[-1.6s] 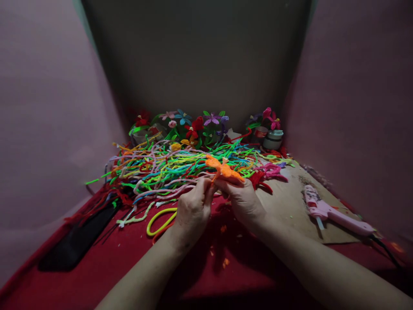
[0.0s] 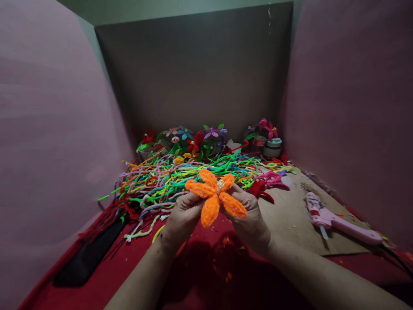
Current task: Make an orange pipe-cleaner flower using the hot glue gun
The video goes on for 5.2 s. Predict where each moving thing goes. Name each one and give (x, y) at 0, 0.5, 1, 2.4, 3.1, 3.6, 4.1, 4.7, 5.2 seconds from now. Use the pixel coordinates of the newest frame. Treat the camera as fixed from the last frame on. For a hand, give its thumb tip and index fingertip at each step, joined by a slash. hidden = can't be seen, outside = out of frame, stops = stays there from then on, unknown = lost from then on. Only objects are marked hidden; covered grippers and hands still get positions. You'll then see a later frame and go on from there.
orange pipe-cleaner flower: (216, 194) (219, 182) (218, 181) (219, 182) (222, 181) (220, 179) (221, 180) (216, 181) (216, 179)
left hand: (215, 203)/(212, 208) (214, 196)/(213, 206) (211, 195)/(213, 207) (212, 197)/(213, 203) (212, 199)/(215, 204) (213, 195)/(217, 198) (216, 198)/(216, 206) (214, 195)/(212, 204) (212, 196)/(213, 203)
right hand: (214, 203)/(212, 209) (215, 193)/(219, 207) (214, 194)/(210, 196) (213, 195)/(210, 195) (215, 193)/(216, 200) (215, 193)/(211, 194) (216, 193)/(214, 194) (214, 195)/(213, 202) (214, 195)/(211, 194)

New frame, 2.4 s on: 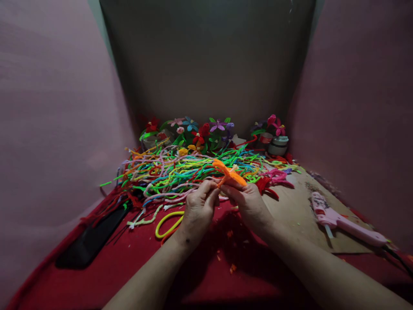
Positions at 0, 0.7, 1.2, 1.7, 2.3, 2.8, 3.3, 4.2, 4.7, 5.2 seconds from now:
left hand: (220, 190)/(220, 195) (219, 192)/(222, 196) (222, 187)/(224, 190) (224, 190)/(223, 198) (222, 187)/(219, 197) (220, 188)/(221, 195) (224, 195)/(222, 193) (220, 192)/(224, 187) (222, 188)/(223, 190) (218, 191)/(222, 194)
right hand: (222, 186)/(219, 186) (224, 185)/(224, 192) (224, 186)/(219, 186) (225, 185)/(222, 186) (223, 187)/(222, 194) (223, 187)/(219, 186) (225, 186)/(224, 181) (223, 186)/(221, 188) (224, 186)/(220, 183) (223, 186)/(219, 187)

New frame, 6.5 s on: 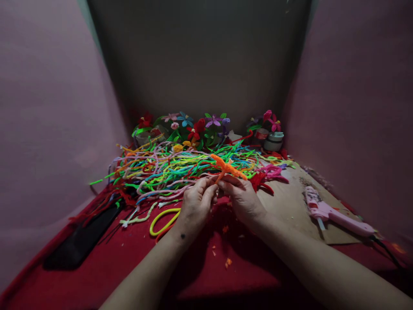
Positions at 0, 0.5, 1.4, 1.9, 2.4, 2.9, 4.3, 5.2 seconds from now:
left hand: (217, 186)/(220, 189) (214, 186)/(216, 193) (218, 184)/(217, 197) (219, 185)/(222, 196) (215, 188)/(219, 190) (220, 186)/(220, 197) (217, 184)/(215, 194) (217, 186)/(219, 194)
right hand: (219, 183)/(217, 182) (221, 181)/(220, 191) (217, 183)/(211, 181) (220, 182)/(216, 181) (218, 183)/(215, 183) (219, 184)/(215, 183) (219, 181)/(215, 182) (220, 181)/(218, 187)

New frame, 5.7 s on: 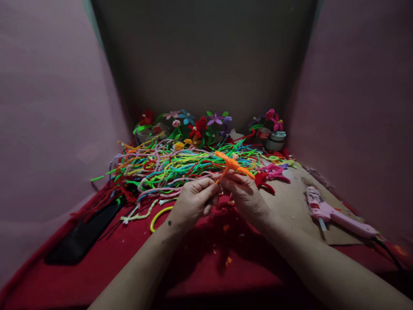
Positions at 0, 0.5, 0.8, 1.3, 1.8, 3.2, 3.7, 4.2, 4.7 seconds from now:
right hand: (220, 181)/(218, 181) (223, 179)/(224, 192) (221, 181)/(216, 182) (222, 181)/(218, 181) (221, 180)/(220, 183) (219, 183)/(211, 180) (219, 185)/(216, 181) stops

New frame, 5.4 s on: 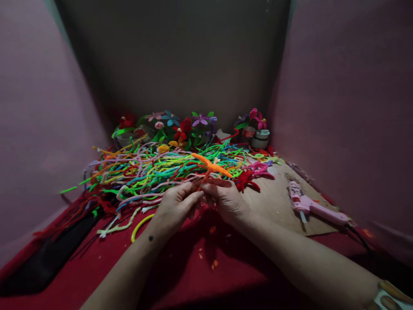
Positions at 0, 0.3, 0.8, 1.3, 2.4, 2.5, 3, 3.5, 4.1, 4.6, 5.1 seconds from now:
orange pipe-cleaner flower: (212, 167) (214, 165) (264, 175) (273, 169) (256, 174) stops
dark green pipe cleaners: hidden hidden hidden hidden hidden hidden hidden hidden (221, 96) (205, 149) hidden
left hand: (206, 192)/(204, 200) (202, 188)/(202, 201) (194, 180)/(198, 191) (185, 178)/(186, 184) (198, 174)/(201, 165) (201, 169)/(202, 156) (195, 177)/(199, 169) (193, 181)/(198, 169) stops
right hand: (203, 186)/(201, 187) (203, 185)/(199, 190) (249, 188)/(249, 186) (266, 179)/(268, 188) (222, 147)/(219, 150) (218, 145)/(214, 146) (209, 152)/(210, 149) unknown

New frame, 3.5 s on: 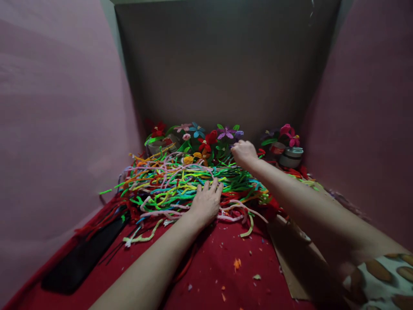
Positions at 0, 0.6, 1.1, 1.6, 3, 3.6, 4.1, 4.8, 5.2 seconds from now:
dark green pipe cleaners: hidden (253, 111) (230, 163) hidden (221, 204) (225, 203) (230, 201) (229, 199) (233, 197)
left hand: (216, 197)/(222, 184) (217, 196)/(222, 185) (217, 196)/(222, 184) (218, 196)/(222, 185) (221, 188)/(226, 192) (235, 197)/(227, 208) (239, 201)/(235, 207) (241, 198)/(233, 190) (241, 207)/(237, 198)

